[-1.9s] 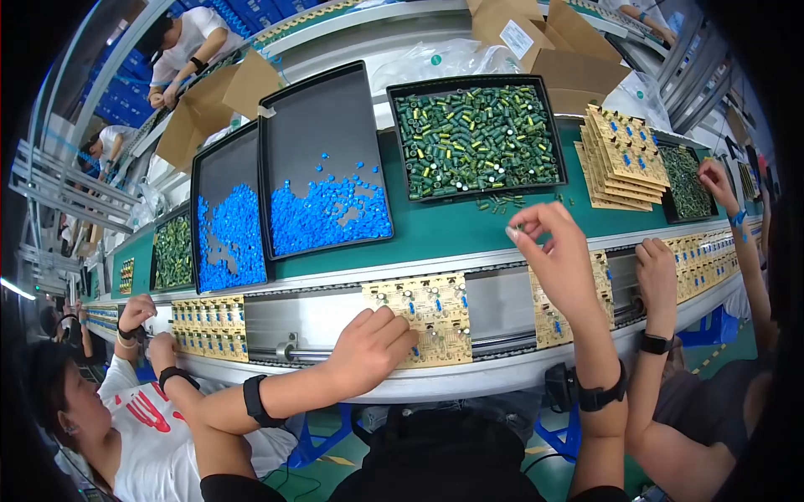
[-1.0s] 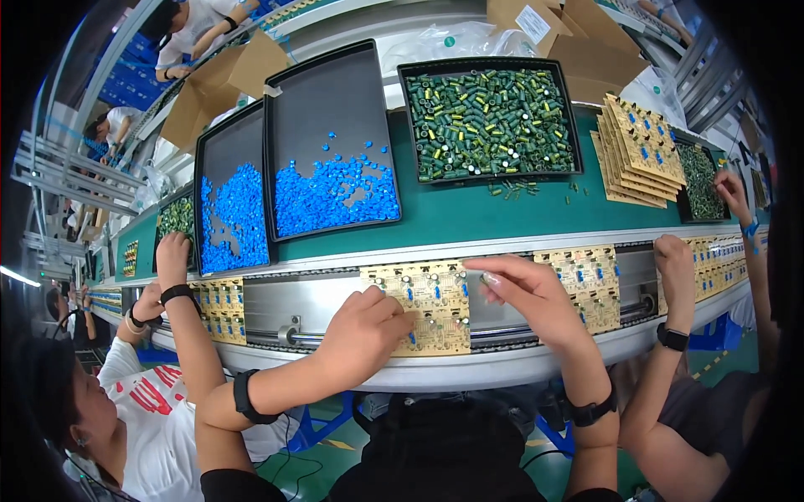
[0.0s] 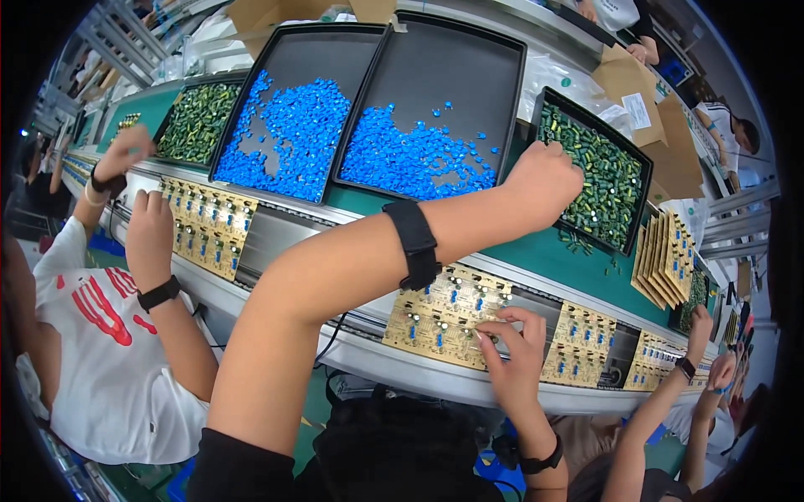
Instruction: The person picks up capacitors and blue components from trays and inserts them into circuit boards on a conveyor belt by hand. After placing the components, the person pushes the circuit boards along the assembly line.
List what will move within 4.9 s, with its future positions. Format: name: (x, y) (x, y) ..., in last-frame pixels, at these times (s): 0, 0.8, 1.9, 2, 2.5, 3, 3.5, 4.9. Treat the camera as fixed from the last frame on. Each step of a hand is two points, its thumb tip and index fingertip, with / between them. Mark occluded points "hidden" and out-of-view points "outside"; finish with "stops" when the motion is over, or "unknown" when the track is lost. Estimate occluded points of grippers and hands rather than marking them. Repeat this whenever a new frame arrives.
yellow circuit board: (446, 314) (449, 322) (313, 278) (310, 269) stops
yellow circuit board: (579, 345) (579, 345) (579, 345) (579, 345) (579, 345) (579, 345) (565, 346) (482, 321)
green capacitor: hidden hidden hidden (517, 62) (473, 138) (538, 267) (553, 303) hidden
green capacitor: hidden hidden hidden hidden hidden hidden (599, 181) (588, 249)
left hand: (549, 192)/(556, 187) (575, 213)/(574, 207) (533, 110)/(537, 98) (516, 78)/(527, 69) (470, 141)/(492, 136) (531, 267)/(537, 261) (550, 301)/(549, 300) (517, 250)/(513, 233)
right hand: (484, 341)/(486, 331) (482, 342)/(486, 329) (339, 288)/(340, 285) (336, 285)/(338, 281) (457, 264)/(466, 246) (567, 189)/(582, 179) (601, 186)/(604, 178) (595, 258)/(591, 243)

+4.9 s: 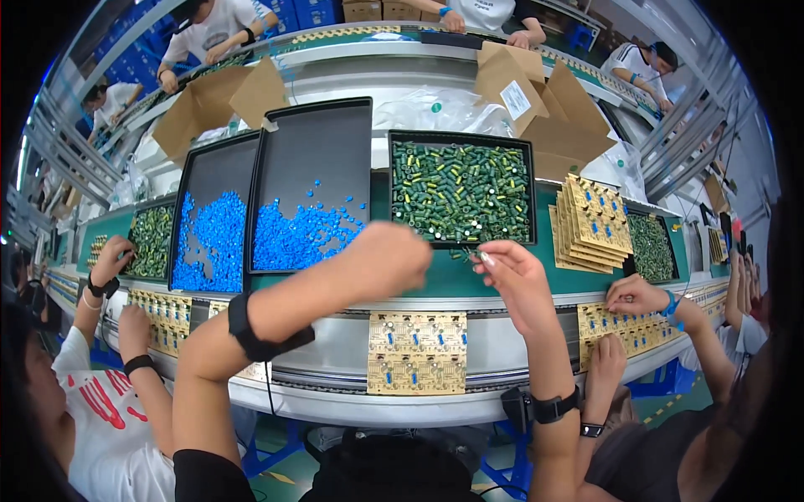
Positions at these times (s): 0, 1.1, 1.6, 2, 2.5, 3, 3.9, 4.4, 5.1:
green capacitor: (477, 255) (455, 323) hidden hidden hidden hidden hidden hidden hidden
green capacitor: hidden hidden (407, 286) (402, 305) (396, 320) hidden hidden hidden hidden
green capacitor: hidden hidden hidden (444, 206) (442, 201) (430, 223) (433, 318) (422, 323) (432, 318)
left hand: (413, 281)/(404, 269) (432, 222)/(436, 213) (400, 292)/(412, 285) (396, 310)/(399, 304) (391, 323)/(387, 318) (383, 325)/(381, 322) (446, 224)/(451, 217) (445, 220)/(448, 209) (418, 231)/(417, 221)
right hand: (486, 260)/(480, 248) (462, 326)/(471, 325) (460, 210)/(467, 196) (446, 211)/(456, 203) (447, 208)/(450, 202) (433, 233)/(433, 223) (437, 327)/(437, 316) (429, 330)/(425, 320) (445, 324)/(442, 316)

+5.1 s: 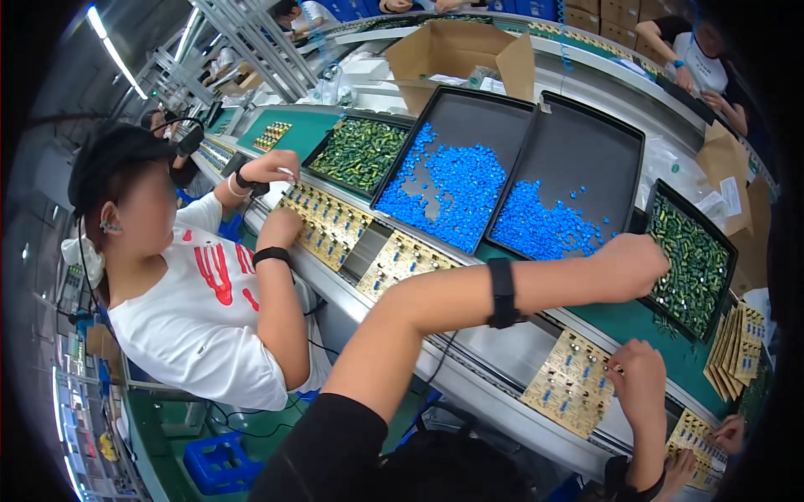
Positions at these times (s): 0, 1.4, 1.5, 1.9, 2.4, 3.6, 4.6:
green capacitor: hidden (573, 340) (572, 345) (558, 367) hidden hidden hidden
green capacitor: hidden (667, 271) (668, 273) (663, 284) (656, 292) (623, 338) (590, 405)
left hand: (642, 285)/(644, 276) (572, 341)/(577, 338) (570, 342)/(576, 340) (554, 372)/(548, 362) (547, 370)/(542, 360) (552, 372)/(558, 355) (653, 296)/(659, 291)
right hand: (613, 378)/(617, 370) (668, 274)/(675, 272) (668, 278)/(676, 276) (663, 291)/(670, 287) (659, 299)/(666, 293) (624, 344)/(624, 332) (594, 412)/(597, 405)

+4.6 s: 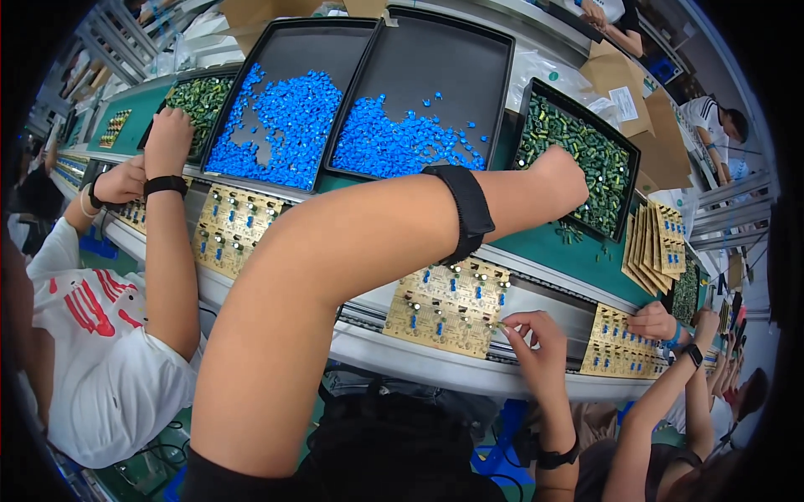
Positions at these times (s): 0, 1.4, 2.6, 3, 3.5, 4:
green capacitor: hidden (555, 223) (491, 274) (480, 302) (459, 313) (439, 311)
left hand: (543, 200)/(549, 194) (487, 261)/(493, 258) (418, 282)/(409, 274) (417, 160)/(419, 148) (425, 145)/(429, 141) (421, 139)/(425, 141)
right hand: (508, 332)/(509, 324) (556, 242)/(556, 233) (497, 283)/(497, 269) (487, 307)/(483, 295) (466, 323)/(464, 312) (449, 321)/(446, 310)

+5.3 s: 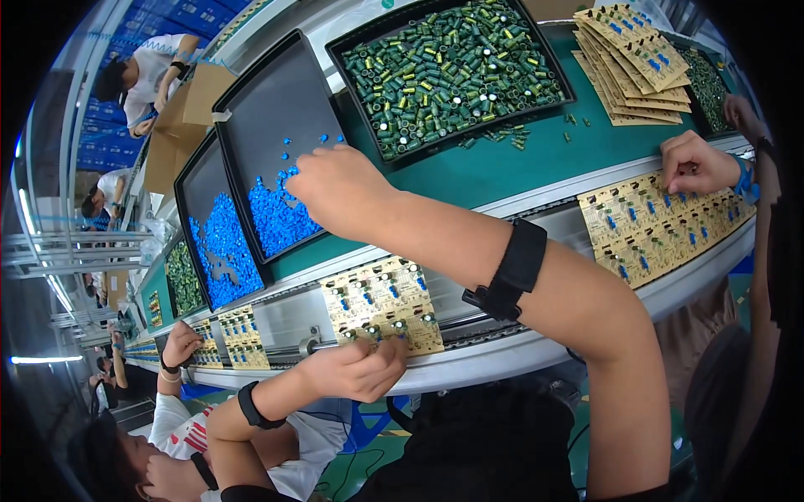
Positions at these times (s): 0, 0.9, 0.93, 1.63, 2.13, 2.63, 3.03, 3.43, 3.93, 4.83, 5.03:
yellow circuit board: (381, 309) (381, 309) (381, 309) (381, 309) (381, 309) (381, 309) (381, 309) (381, 309) (362, 314) (351, 325) (351, 325)
blue disc component: (293, 183) (303, 242) (304, 246) (439, 342) (421, 334) (419, 333) (421, 332) (412, 335) hidden hidden hidden
green capacitor: hidden hidden hidden hidden hidden hidden hidden hidden (398, 110) (517, 220) (525, 218)
left hand: (385, 355)/(395, 347) (385, 356)/(396, 336) (384, 357)/(393, 334) (391, 177)/(389, 173) (438, 115)/(435, 102) (444, 115)/(441, 97) (448, 109)/(448, 93) (437, 97)/(437, 83) (401, 122)/(402, 110) (507, 223)/(514, 214) (520, 219)/(526, 214)
right hand: (318, 199)/(313, 200) (314, 243)/(311, 241) (312, 248)/(309, 245) (450, 345)/(447, 339) (430, 338)/(429, 341) (428, 341)/(429, 344) (429, 343)/(430, 348) (421, 345)/(424, 347) (410, 348)/(404, 341) (446, 128)/(444, 103) (450, 122)/(451, 109)

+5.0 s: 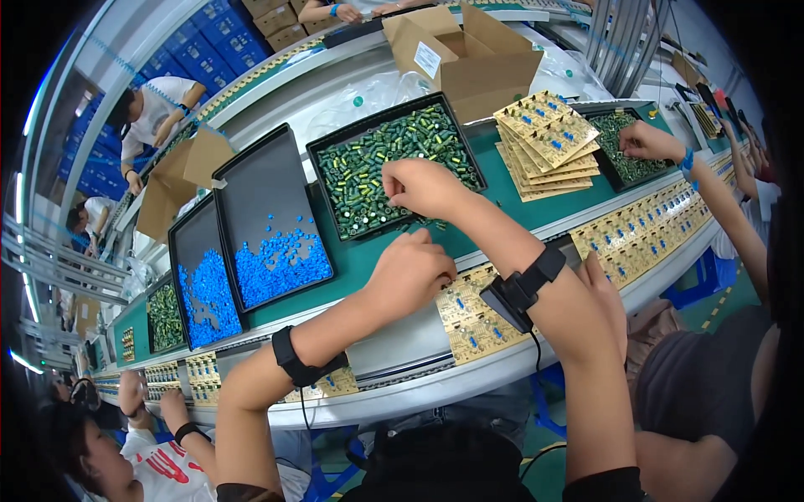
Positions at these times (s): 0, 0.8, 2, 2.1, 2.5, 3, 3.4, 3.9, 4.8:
yellow circuit board: (485, 311) (482, 314) (401, 328) stops
green capacitor: (389, 200) (389, 182) (473, 260) (473, 274) (476, 279) (469, 281) (462, 286) (459, 288) hidden
green capacitor: hidden hidden hidden hidden hidden (381, 195) (400, 233) (402, 255) (400, 285)
left hand: (445, 283)/(450, 278) (438, 296)/(448, 290) (384, 231)/(383, 223) (372, 206)/(369, 199) (378, 203)/(379, 195) (382, 203)/(379, 189) (394, 238)/(398, 226) (394, 258)/(403, 248) (393, 290)/(399, 282)
right hand: (394, 209)/(395, 199) (394, 187)/(394, 179) (479, 266)/(473, 254) (483, 280)/(478, 270) (486, 284)/(480, 275) (478, 284)/(478, 277) (469, 291)/(468, 284) (467, 288)/(468, 278) (420, 209)/(425, 185)

